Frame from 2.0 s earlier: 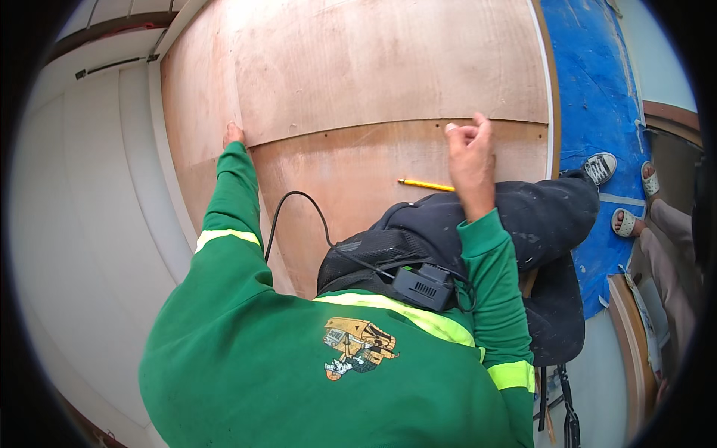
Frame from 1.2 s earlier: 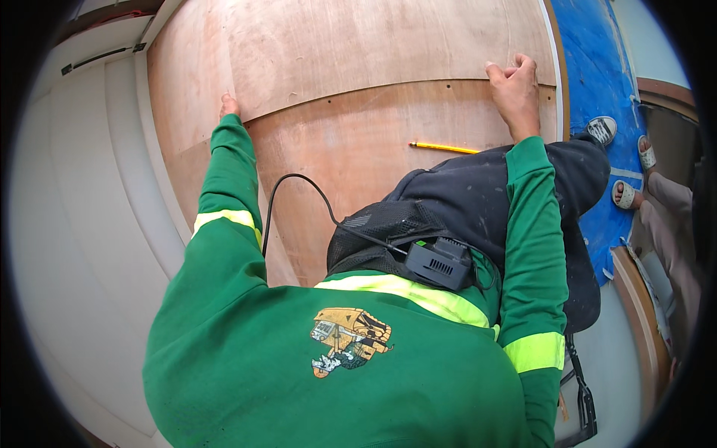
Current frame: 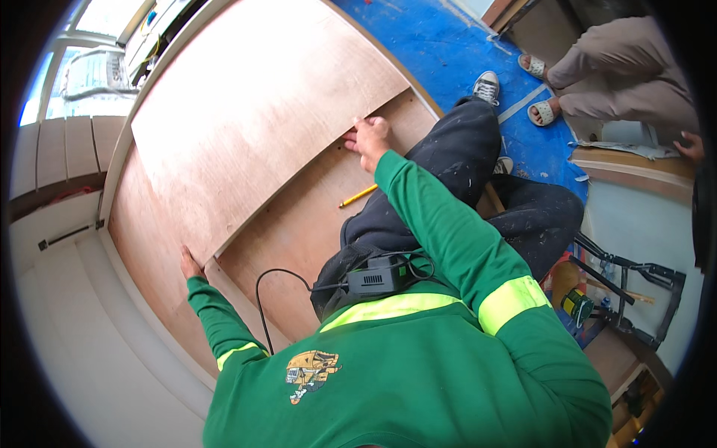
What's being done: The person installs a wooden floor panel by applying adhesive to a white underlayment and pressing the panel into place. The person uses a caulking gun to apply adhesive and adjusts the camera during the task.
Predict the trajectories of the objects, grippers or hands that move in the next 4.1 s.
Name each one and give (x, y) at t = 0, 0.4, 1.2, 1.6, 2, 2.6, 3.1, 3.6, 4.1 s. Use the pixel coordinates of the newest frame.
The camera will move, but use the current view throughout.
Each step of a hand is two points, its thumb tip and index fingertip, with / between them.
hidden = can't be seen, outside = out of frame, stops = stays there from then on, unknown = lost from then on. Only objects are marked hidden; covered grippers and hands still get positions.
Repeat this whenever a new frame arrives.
plywood panel: (252, 112) (240, 107) (457, 98) (471, 117) (481, 109) (437, 87) (449, 82) (455, 96) (469, 93)
white sanding block: hidden hidden hidden hidden (476, 334) (556, 224) (532, 97) (543, 177) (545, 97)
left hand: (180, 243)/(188, 241) (165, 261)/(176, 260) (544, 177)/(556, 210) (510, 187)/(531, 144) (509, 181)/(523, 137) (516, 161)/(509, 105) (518, 189)/(506, 113) (511, 209)/(504, 122) (518, 197)/(513, 111)
right hand: (353, 115)/(357, 121) (349, 55)/(338, 69) (556, 111)/(540, 106) (551, 189)/(539, 181) (477, 338)/(482, 344) (561, 241)/(544, 234) (540, 103)/(521, 98) (548, 197)/(533, 192) (548, 110)/(536, 105)

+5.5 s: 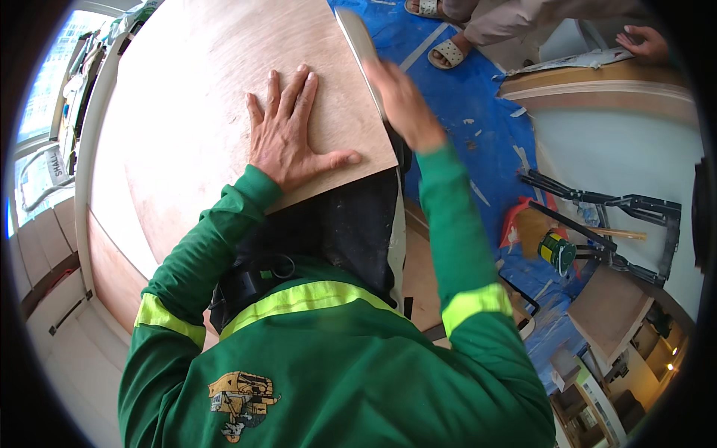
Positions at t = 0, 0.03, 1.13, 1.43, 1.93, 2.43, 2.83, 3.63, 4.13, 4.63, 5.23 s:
plywood panel: (241, 95) (241, 95) (225, 100) (233, 78) (238, 89) (241, 87) hidden hidden (227, 90) (205, 95) (203, 118)
white sanding block: (361, 56) (358, 37) (409, 171) (343, 30) (353, 33) (352, 38) (406, 186) outside (385, 125) (427, 224) (352, 98)
left hand: (356, 165)/(311, 76) (357, 164)/(312, 75) (355, 160)/(311, 74) (277, 98)/(246, 53) (281, 92)/(252, 46) (274, 85)/(247, 40) unknown
right hand: (376, 71)/(366, 82) (363, 44)/(356, 55) (420, 183)/(407, 188) (347, 31)/(344, 51) (356, 38)/(354, 46) (361, 47)/(358, 67) (411, 203)/(402, 209) outside (392, 139)/(384, 144) (437, 238)/(422, 233) (353, 112)/(354, 117)

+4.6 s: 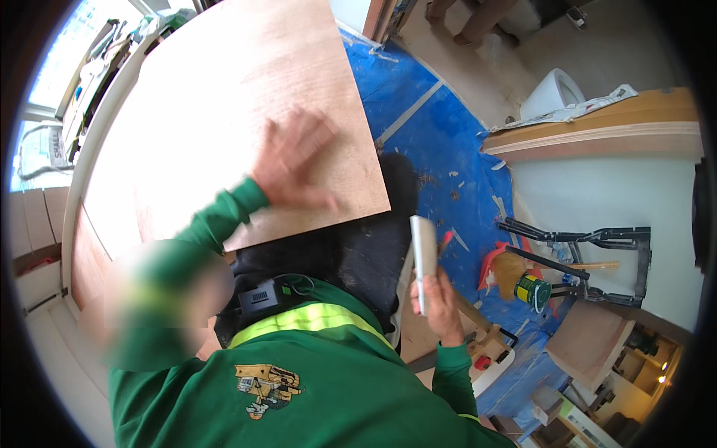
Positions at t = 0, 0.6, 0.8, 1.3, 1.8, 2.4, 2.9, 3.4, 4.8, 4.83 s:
plywood panel: (241, 118) (233, 142) (236, 140) (239, 136) (243, 137) (230, 86) (243, 75) hidden (242, 82) (239, 85)
white sanding block: (423, 260) (370, 148) (369, 165) (370, 158) (373, 164) (378, 98) outside outside stops
left hand: (329, 203)/(332, 126) (320, 216)/(338, 177) (323, 215)/(340, 176) (323, 209)/(341, 171) (323, 209)/(343, 171) (312, 70)/(301, 33) (296, 42)/(266, 24) unknown
right hand: (433, 270)/(418, 268) (371, 159)/(367, 164) (374, 171)/(370, 173) (377, 170)/(369, 175) (380, 174)/(371, 180) (384, 102)/(374, 116) outside outside outside outside

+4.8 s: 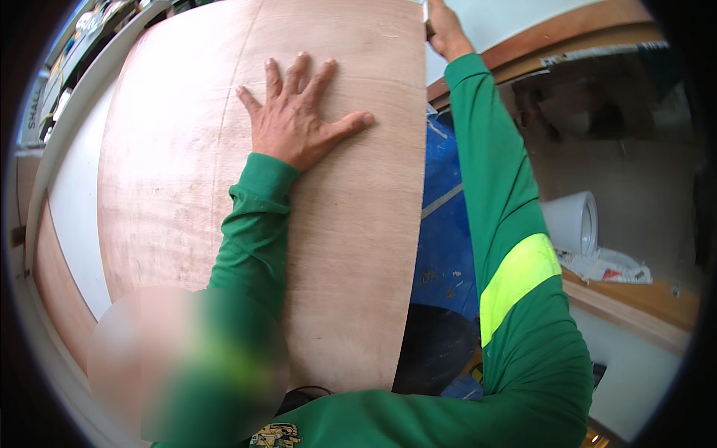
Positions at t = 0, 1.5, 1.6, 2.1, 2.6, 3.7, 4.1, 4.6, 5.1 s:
plywood panel: (263, 174) (279, 255) (279, 255) (275, 255) (276, 221) (237, 185) stops
white sanding block: (428, 13) (383, 269) (374, 313) (369, 369) (367, 376) (481, 370) (444, 367) (476, 339) (408, 426)
left hand: (369, 130)/(323, 63) (358, 96)/(322, 39) (358, 92)/(319, 35) (353, 79)/(321, 33) (324, 64)/(327, 31) (459, 425)/(479, 382) (481, 399)/(465, 389) (504, 370)/(493, 344) (196, 326)/(180, 285)
right hand: outside/(402, 1) (400, 337)/(395, 311) (390, 378)/(389, 352) (389, 401)/(380, 387) (387, 420)/(384, 403) (484, 400)/(482, 383) (454, 406)/(459, 395) (468, 394)/(481, 382) (401, 426)/(397, 423)

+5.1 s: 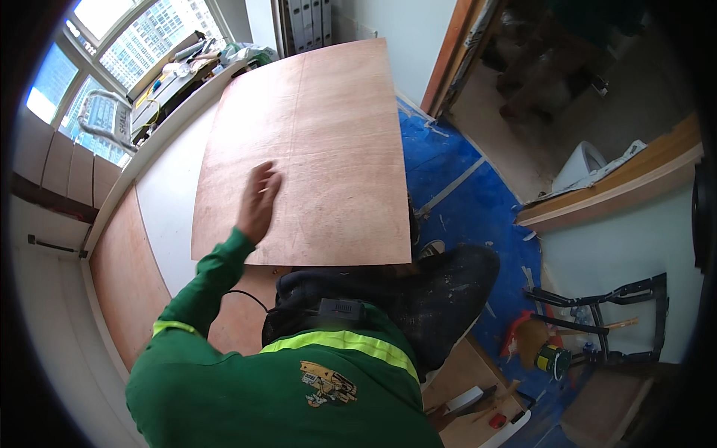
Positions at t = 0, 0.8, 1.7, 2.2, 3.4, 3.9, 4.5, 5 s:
plywood panel: (303, 157) (312, 163) (306, 145) (292, 72) (179, 247) (191, 241) (196, 248) (188, 222)
left hand: (277, 178)/(273, 164) (219, 255)/(233, 256) (219, 245)/(229, 236) (227, 180)/(258, 171) (207, 207)/(214, 212) (261, 323)/(267, 311) (280, 222)/(272, 200) (280, 208)/(265, 214)
right hand: (454, 397)/(451, 399) (480, 348)/(484, 355) (375, 174)/(374, 160) (242, 119)/(256, 61) (181, 276)/(170, 261) (250, 276)/(236, 270) (324, 233)/(320, 221) (423, 216)/(419, 210)

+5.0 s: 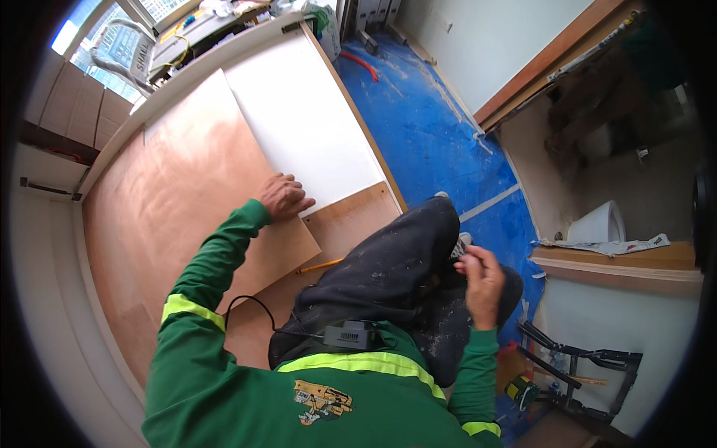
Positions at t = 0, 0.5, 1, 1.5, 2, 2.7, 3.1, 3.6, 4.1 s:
plywood panel: (196, 196) (138, 204) (192, 230) (198, 231) (162, 281) (132, 301) stops
left hand: (310, 202)/(291, 205) (155, 166)/(142, 188) (229, 240)/(215, 225) (190, 328)/(196, 321) (183, 362)/(191, 354) (211, 184)/(190, 179) (225, 168)/(202, 165) (233, 168)/(211, 162) (226, 78)/(215, 75)
right hand: (471, 257)/(468, 248) (510, 221)/(501, 207) (285, 231)/(282, 226) (292, 217)/(303, 229) (223, 328)/(222, 318) (412, 189)/(395, 186) (384, 140)/(390, 139) (332, 101)/(355, 92) (328, 88)/(344, 89)

